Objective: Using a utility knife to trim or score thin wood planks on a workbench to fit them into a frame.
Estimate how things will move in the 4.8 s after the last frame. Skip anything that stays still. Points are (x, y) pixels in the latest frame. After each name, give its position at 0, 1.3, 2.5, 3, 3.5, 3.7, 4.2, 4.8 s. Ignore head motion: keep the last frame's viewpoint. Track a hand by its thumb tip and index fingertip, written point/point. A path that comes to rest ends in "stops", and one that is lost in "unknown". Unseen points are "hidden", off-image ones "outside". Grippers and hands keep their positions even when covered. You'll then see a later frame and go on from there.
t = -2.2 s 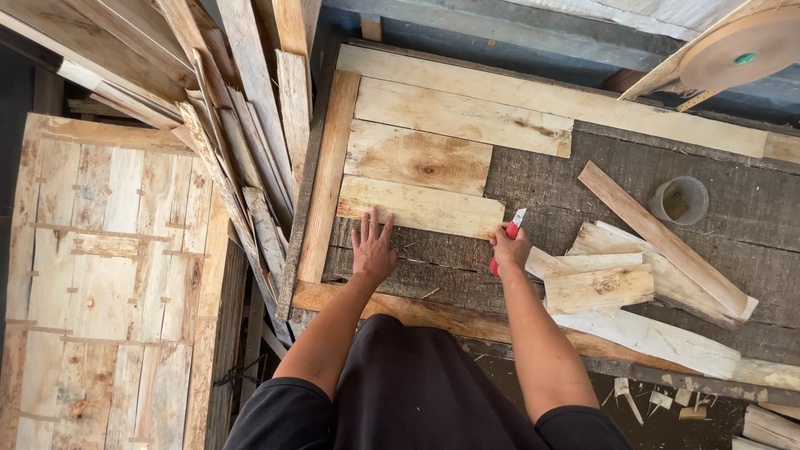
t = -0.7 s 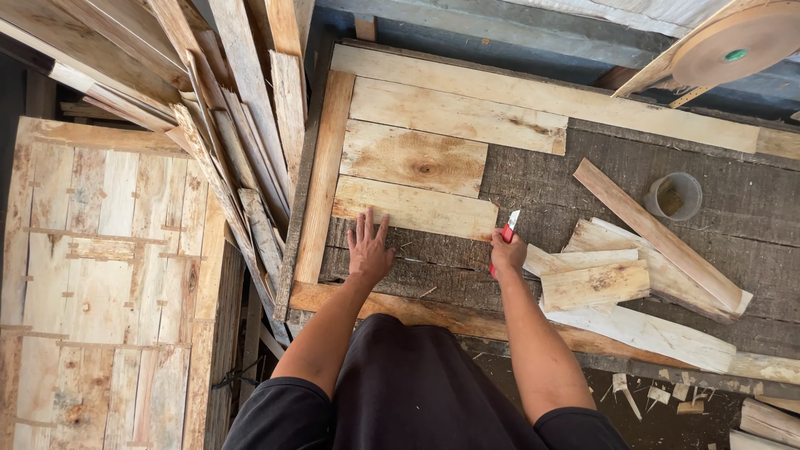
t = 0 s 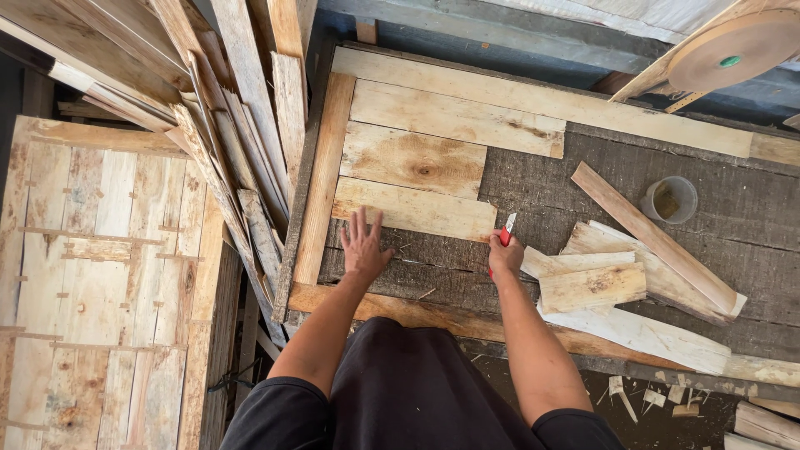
red utility knife: (504, 238) (504, 239) (508, 261) (509, 305) (563, 312) (587, 310) (637, 314) (623, 317)
left hand: (393, 252)/(378, 209) (372, 236)/(357, 198) (394, 262)/(386, 236) (430, 298)/(433, 272) (460, 308)/(462, 277) (465, 308)/(466, 278) (476, 297)/(468, 279) (527, 301)/(520, 273)
right hand: (493, 235)/(494, 232) (490, 238)/(494, 232) (498, 255)/(496, 249) (498, 304)/(499, 299) (546, 316)/(565, 309) (566, 308)/(593, 301) (627, 298)/(656, 308) (637, 296)/(631, 299)

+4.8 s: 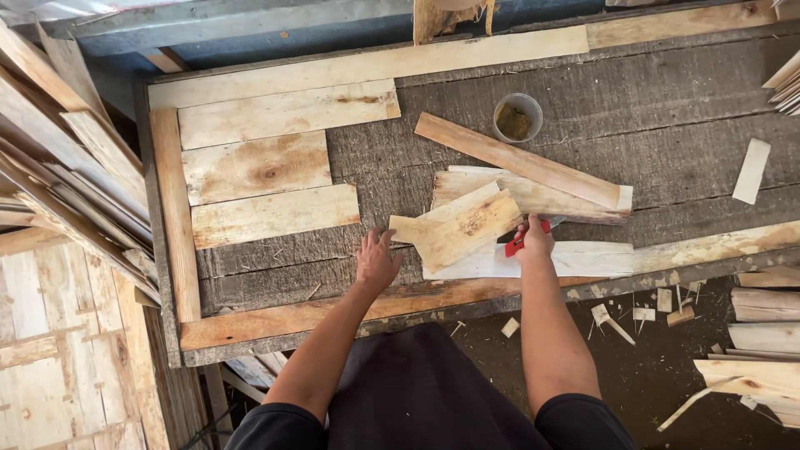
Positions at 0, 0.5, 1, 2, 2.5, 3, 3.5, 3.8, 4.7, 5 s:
red utility knife: (528, 238) (519, 232) (530, 228) (515, 231) (518, 226) (569, 248) (528, 253) (518, 232) (564, 245) (532, 255)
long plank with dark bark edge: (535, 198) (533, 192) (563, 189) (524, 162) stops
short pale plank: hidden hidden hidden hidden (537, 204) (578, 223) (506, 228) (465, 204) (451, 199) (454, 180)
long plank with brown speckled stain: hidden hidden hidden hidden hidden hidden hidden (544, 192) (610, 232) (555, 222)
short yellowish plank: (470, 231) (470, 231) (470, 231) (470, 231) (463, 209) (481, 198) (512, 183) stops
narrow tan wood piece: (409, 230) (409, 233) (401, 243) (396, 237) (392, 232) stops
left hand: (403, 254)/(391, 230) (401, 236)/(384, 220) (385, 242)/(378, 232) (393, 253)/(382, 227) (450, 264)/(460, 228) (458, 255)/(471, 222) (449, 208)/(451, 207) (425, 232)/(420, 219) (414, 234)/(409, 225) (450, 254)/(448, 206)
right hand: (533, 213)/(529, 218) (532, 211)/(528, 214) (556, 214)/(550, 210) (525, 204)/(520, 211) (523, 206)/(523, 208) (585, 236)/(586, 237) (530, 231)/(528, 236) (525, 208)/(522, 209) (580, 234)/(582, 234) (544, 235)/(541, 237)

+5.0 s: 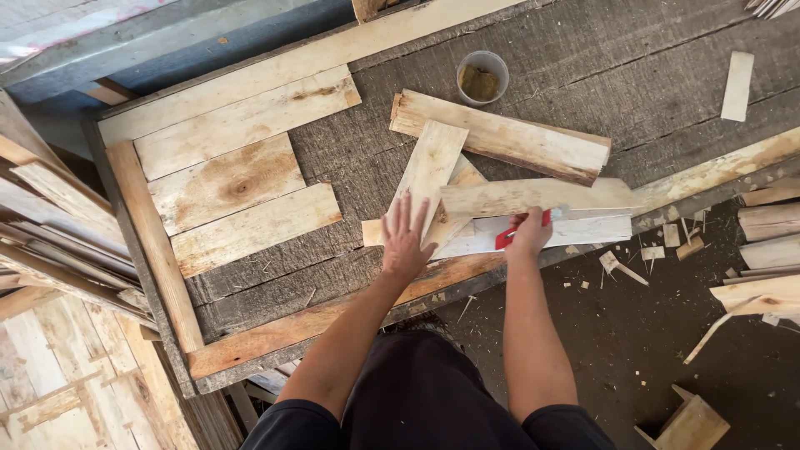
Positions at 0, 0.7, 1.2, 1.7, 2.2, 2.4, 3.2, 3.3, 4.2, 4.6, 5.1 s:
red utility knife: (522, 230) (505, 239) (513, 231) (500, 159) (495, 139) (476, 136) (450, 153) (454, 140) (444, 172) (463, 212) (438, 227)
long plank with dark bark edge: (502, 138) (502, 138) (502, 138) (502, 138) (502, 138) (502, 138) (505, 133) (505, 126) (481, 136) (461, 165) (430, 182)
short pale plank: (428, 175) (428, 175) (428, 175) (428, 175) (448, 175) (447, 177) (454, 183) (453, 182) (474, 194) stops
long plank with brown speckled stain: (535, 198) (472, 203) (485, 205) (490, 199) (502, 225) stops
left hand: (436, 245)/(425, 197) (378, 218)/(379, 220) (372, 217)/(369, 214) (416, 237)/(413, 209) (407, 230)/(435, 206) (412, 232)/(434, 202) (416, 233)/(436, 209) (413, 233)/(435, 210) (397, 155)/(402, 157) (366, 196)/(375, 197) (322, 231)/(332, 227)
right hand: (532, 208)/(529, 210) (511, 209)/(515, 218) (519, 200)/(522, 214) (483, 162)/(501, 151) (482, 139)/(495, 143) (465, 143)/(478, 126) (447, 152)/(452, 137) (447, 150)/(459, 119) (438, 169)/(441, 144) (470, 181)/(469, 189) (438, 198)/(439, 201)

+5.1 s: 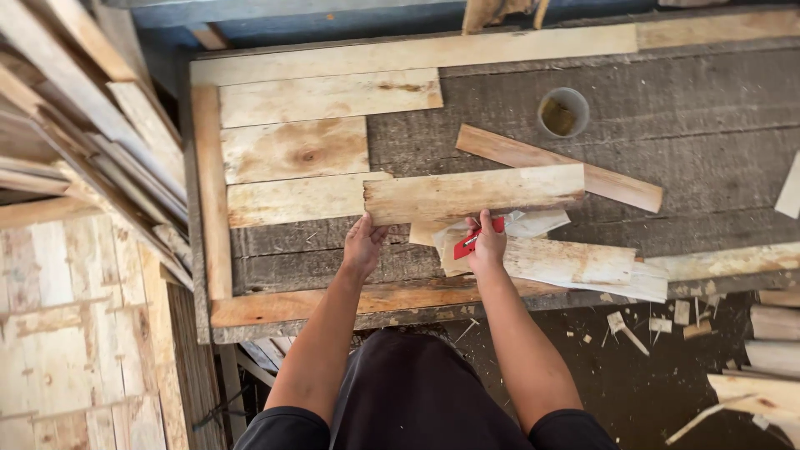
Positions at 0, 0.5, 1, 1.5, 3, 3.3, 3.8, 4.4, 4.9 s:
red utility knife: (478, 238) (405, 264) (420, 241) (410, 222) (444, 219) (438, 225) (431, 209) (414, 192) (415, 191)
long plank with dark bark edge: (475, 194) (401, 198) (342, 186) (314, 244) (310, 208) stops
left hand: (366, 214)/(376, 213) (344, 207)/(353, 206) (309, 160)/(312, 151) (337, 204)/(342, 201) (383, 226)/(390, 185) (388, 214)/(406, 189) stops
right hand: (485, 210)/(484, 213) (388, 252)/(382, 249) (400, 237)/(405, 242) (397, 234)/(415, 218) (445, 221)/(444, 218) (428, 215)/(434, 212) (424, 215)/(437, 201) (411, 209)/(423, 182) (410, 211)/(422, 182)

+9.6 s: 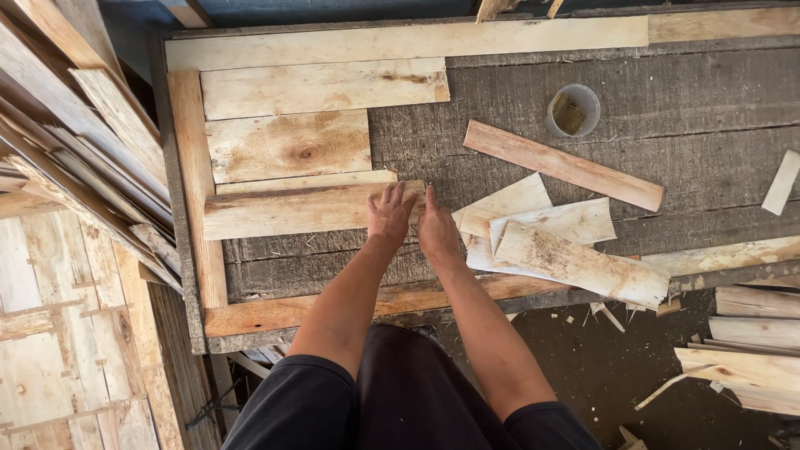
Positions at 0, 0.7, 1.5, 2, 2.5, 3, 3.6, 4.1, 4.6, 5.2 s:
red utility knife: (428, 195) (433, 240) (428, 199) (429, 208) (429, 218) (429, 222) (430, 250) (449, 252) (457, 215) (452, 195)
long plank with dark bark edge: (314, 210) (316, 209) (314, 210) (316, 208) (316, 211) (316, 207) (316, 211) (320, 209) (338, 189) (338, 190)
left hand: (398, 222)/(415, 190) (396, 221)/(415, 192) (398, 221)/(416, 191) (401, 220)/(416, 191) (410, 225)/(416, 190) (408, 224)/(417, 190) (408, 222)/(416, 191) (409, 225)/(421, 186) (429, 204)/(442, 171) (417, 204)/(440, 176)
right hand: (423, 214)/(433, 186) (433, 255)/(441, 228) (425, 214)/(436, 186) (424, 229)/(435, 198) (420, 244)/(435, 212) (423, 247)/(436, 215) (427, 270)/(438, 241) (446, 261)/(455, 235) (454, 223)/(466, 198) (449, 207)/(460, 179)

